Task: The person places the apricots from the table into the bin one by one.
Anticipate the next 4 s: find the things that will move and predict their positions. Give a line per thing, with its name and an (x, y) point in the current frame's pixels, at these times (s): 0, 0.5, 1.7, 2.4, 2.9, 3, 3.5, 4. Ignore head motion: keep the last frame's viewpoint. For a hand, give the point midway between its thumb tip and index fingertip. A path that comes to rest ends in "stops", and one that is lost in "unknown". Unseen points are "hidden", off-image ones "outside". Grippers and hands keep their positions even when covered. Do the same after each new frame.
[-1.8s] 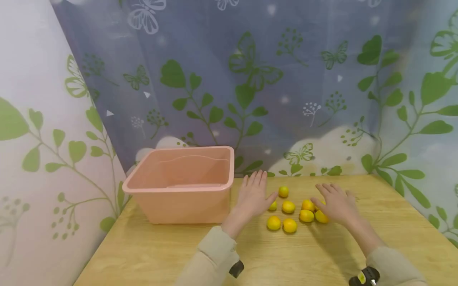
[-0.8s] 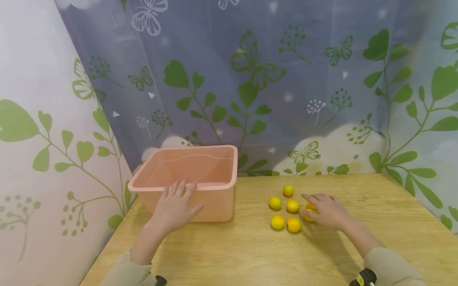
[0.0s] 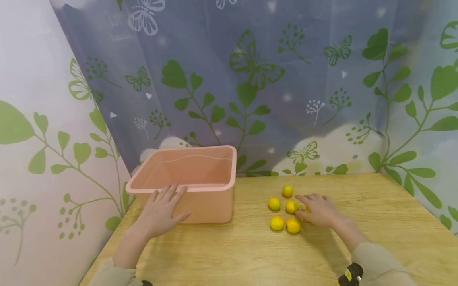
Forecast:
yellow apricot: (291, 207) (291, 207) (293, 208) (294, 205) (291, 198) (289, 196) (280, 188) (267, 184)
right hand: (292, 201) (288, 200) (288, 205) (289, 203) (287, 195) (286, 194) (276, 187) (264, 184)

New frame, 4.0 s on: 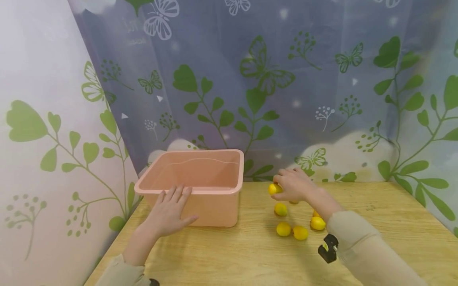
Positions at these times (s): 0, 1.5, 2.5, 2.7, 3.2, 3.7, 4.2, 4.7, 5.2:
yellow apricot: (275, 189) (231, 174) hidden hidden hidden (185, 186) stops
right hand: (272, 189) (231, 174) (233, 176) (240, 179) (255, 188) (270, 201) (276, 215) (279, 225) (279, 225)

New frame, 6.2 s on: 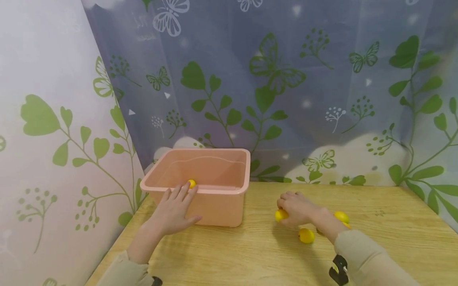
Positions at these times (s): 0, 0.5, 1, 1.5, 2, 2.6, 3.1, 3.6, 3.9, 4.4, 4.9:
yellow apricot: (281, 215) (277, 207) (272, 197) (267, 185) (260, 178) (248, 172) (236, 171) (229, 174) (228, 175) (231, 181) (234, 187)
right hand: (279, 213) (275, 205) (270, 196) (266, 185) (258, 178) (248, 173) (237, 172) (231, 175) (230, 175) (228, 172) (245, 178)

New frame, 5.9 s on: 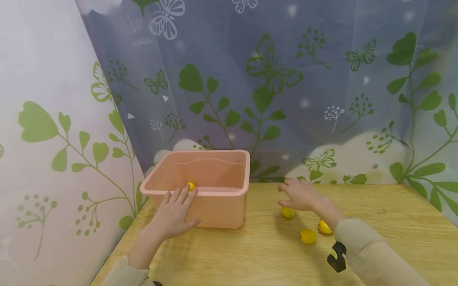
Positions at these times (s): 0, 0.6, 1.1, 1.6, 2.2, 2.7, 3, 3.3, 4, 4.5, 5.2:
greenish-yellow apricot: (288, 212) (288, 212) (286, 211) (287, 212) (290, 210) (292, 205) (291, 202) (290, 198) (281, 187) (273, 178) (255, 170)
right hand: (276, 194) (281, 202) (283, 208) (283, 211) (286, 209) (288, 203) (288, 200) (286, 197) (278, 185) (272, 178) (255, 172)

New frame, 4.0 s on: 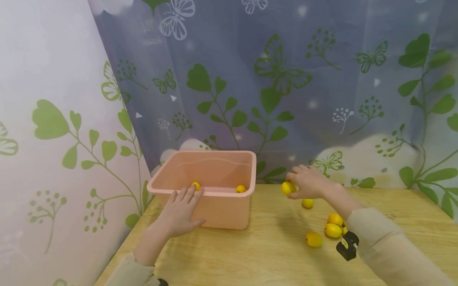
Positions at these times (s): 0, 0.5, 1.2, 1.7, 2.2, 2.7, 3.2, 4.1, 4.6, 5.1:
greenish-yellow apricot: (288, 188) (281, 179) (263, 171) (249, 171) (239, 176) hidden hidden hidden hidden hidden
right hand: (285, 187) (279, 180) (261, 173) (249, 173) (240, 178) (237, 176) (248, 180) (282, 198) (295, 212) (305, 228)

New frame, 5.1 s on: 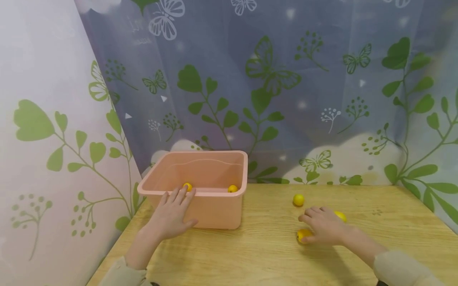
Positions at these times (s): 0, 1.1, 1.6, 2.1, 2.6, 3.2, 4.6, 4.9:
yellow apricot: (305, 236) (305, 236) (302, 227) (296, 217) (292, 207) (286, 187) (251, 170) (241, 172)
right hand: (296, 226) (300, 232) (298, 224) (291, 214) (287, 205) (282, 187) (248, 171) (241, 172)

